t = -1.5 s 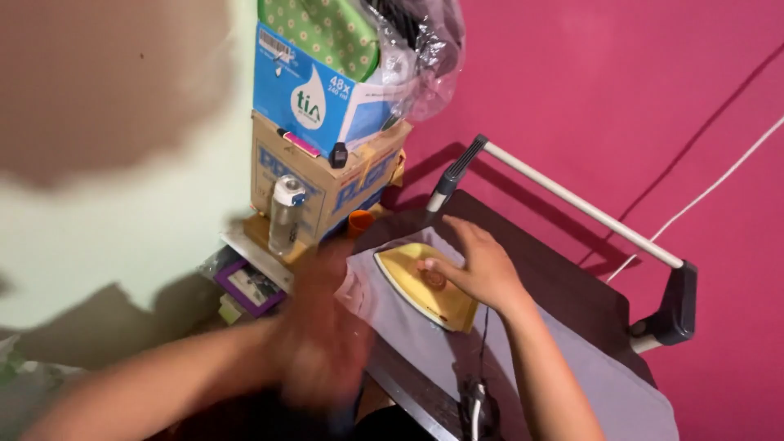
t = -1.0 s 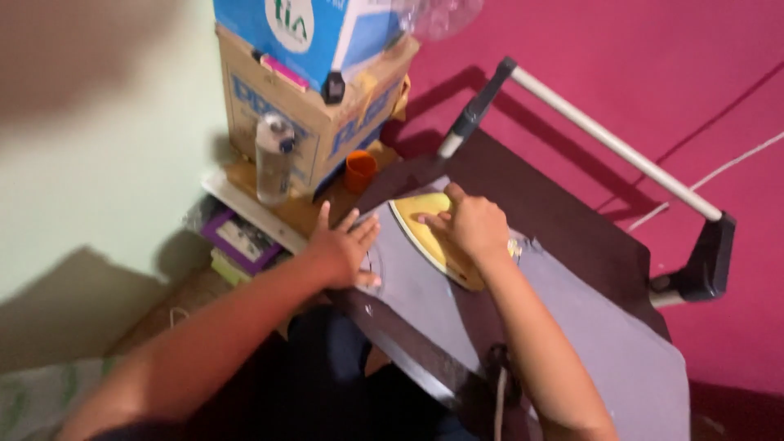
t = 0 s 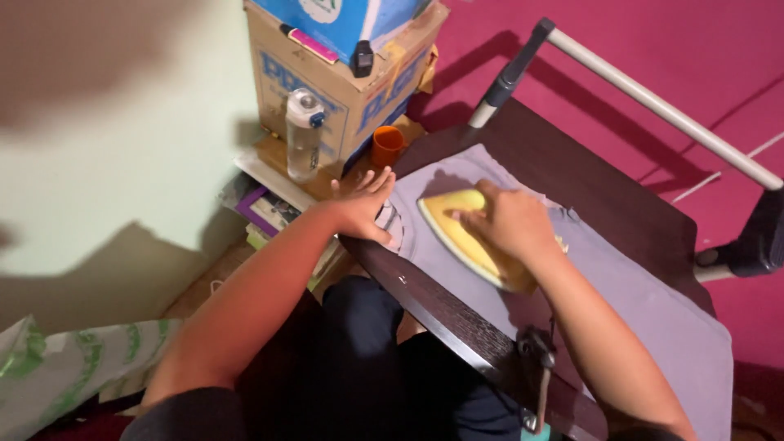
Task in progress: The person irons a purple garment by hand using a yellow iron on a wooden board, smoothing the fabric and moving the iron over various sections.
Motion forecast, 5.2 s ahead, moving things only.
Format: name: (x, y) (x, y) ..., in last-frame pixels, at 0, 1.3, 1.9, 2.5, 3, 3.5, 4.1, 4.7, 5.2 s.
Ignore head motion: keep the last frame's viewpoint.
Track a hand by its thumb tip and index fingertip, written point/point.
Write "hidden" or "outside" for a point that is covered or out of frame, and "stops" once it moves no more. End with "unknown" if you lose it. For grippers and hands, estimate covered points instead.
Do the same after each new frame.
yellow iron: (480, 238) (494, 291) (693, 398) (525, 231) (707, 375) (619, 325) (491, 170) (468, 189) (484, 202)
left hand: (393, 245)/(393, 178) (414, 250)/(416, 197) (406, 242)/(419, 208) (420, 271)/(433, 222) (429, 263)/(435, 218) (423, 300)/(449, 263) (445, 338)/(456, 260) (440, 243)/(414, 183) (428, 228)/(410, 176)
right hand: (459, 215)/(474, 196) (485, 281)/(515, 264) (691, 360)/(736, 387) (488, 224)/(503, 208) (704, 340)/(740, 357) (610, 300)/(639, 307) (468, 150)/(512, 145) (440, 170)/(478, 158) (466, 187)/(484, 166)

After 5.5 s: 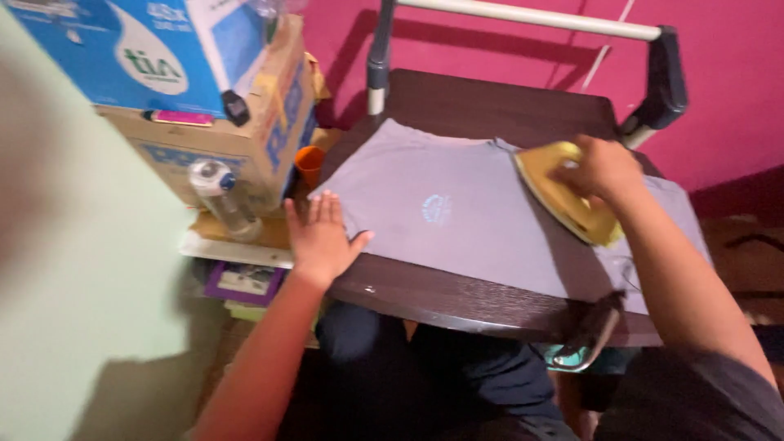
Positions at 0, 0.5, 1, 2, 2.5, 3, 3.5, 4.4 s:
yellow iron: (568, 191) (588, 205) (518, 190) (636, 216) (610, 216) (456, 245) (684, 258) (678, 210)
purple T-shirt: (502, 214) (509, 213) (488, 227) (452, 231) stops
left hand: (369, 233)/(332, 197) (330, 214)/(296, 188) (318, 179)/(300, 190) (383, 239)/(371, 198) (377, 249)/(365, 203) (352, 223)/(350, 195) (365, 231)/(361, 199) (404, 300)/(407, 233)
right hand: (548, 174)/(569, 158) (572, 189)/(589, 164) (501, 176)/(509, 161) (616, 195)/(647, 177) (584, 178)/(620, 172) (432, 225)/(454, 206) (662, 220)/(700, 215) (655, 174)/(696, 171)

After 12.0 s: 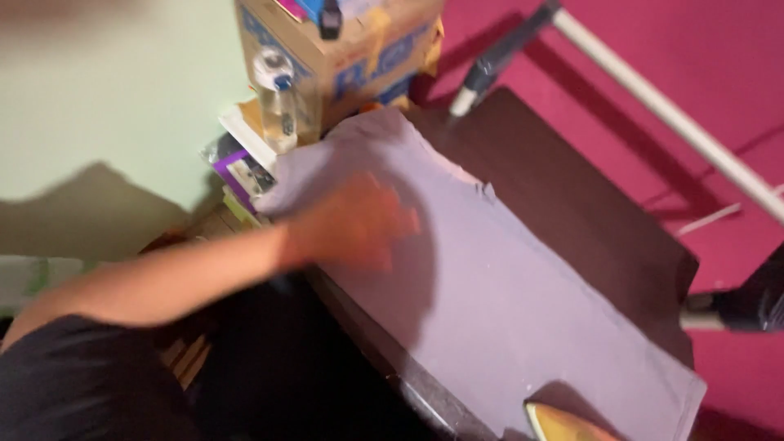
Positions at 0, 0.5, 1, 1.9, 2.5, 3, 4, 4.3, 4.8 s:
dark sliding desk tray: hidden hidden hidden (362, 388) (343, 406) (351, 434) (366, 414) (382, 416) (382, 409)
left hand: (390, 277)/(407, 237) (370, 397)/(409, 376) (380, 386)/(373, 371) (348, 324)/(354, 321) (294, 372)/(291, 382) outside outside/(364, 438) outside (375, 295)/(395, 262)

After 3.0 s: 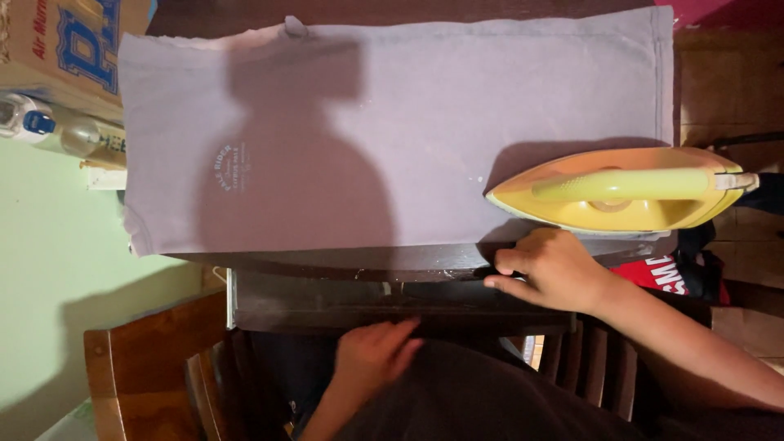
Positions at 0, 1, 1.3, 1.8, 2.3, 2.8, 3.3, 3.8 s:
yellow iron: (615, 191) (615, 191) (615, 191) (615, 191) (604, 186) (438, 205) (434, 187) (436, 183)
dark sliding desk tray: (398, 310) (392, 292) (392, 291) (388, 287) (388, 287) (388, 287) (375, 276) hidden
left hand: (413, 341)/(410, 321) (399, 321)/(388, 318) (398, 343)/(386, 335) (290, 223)/(278, 182) (271, 204)/(245, 146) (276, 214)/(256, 164) (361, 288)/(385, 285) (337, 286)/(351, 258)
right hand: (487, 284)/(512, 275) (489, 284)/(513, 278) (489, 287)/(515, 279) (545, 277)/(562, 239) (524, 211)/(561, 142) (379, 229)/(397, 174) (368, 203)/(398, 145) (371, 208)/(392, 143)

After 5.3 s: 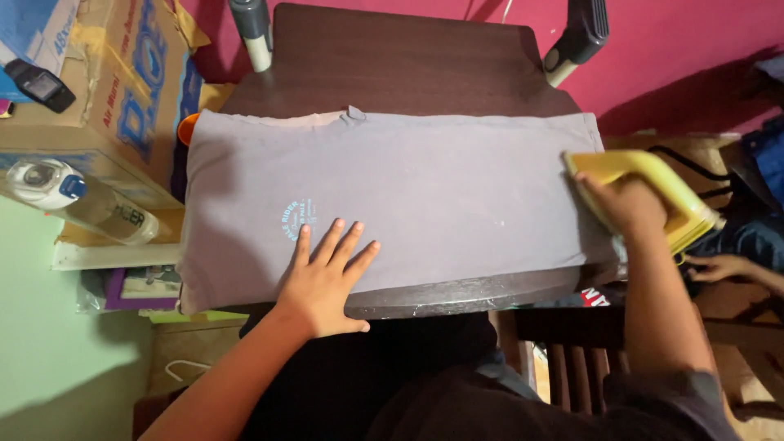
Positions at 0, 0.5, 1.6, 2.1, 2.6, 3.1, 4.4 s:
yellow iron: (639, 198) (467, 193) hidden (390, 215) (448, 161) (640, 178) (669, 157)
left hand: (367, 329)/(377, 243) (370, 305)/(390, 283) (315, 239)/(295, 189) (249, 220)/(210, 181) (291, 227)/(280, 185) (287, 228)/(278, 185) (285, 227)/(268, 180)
right hand: (575, 173)/(612, 195) (408, 215)/(431, 170) unknown

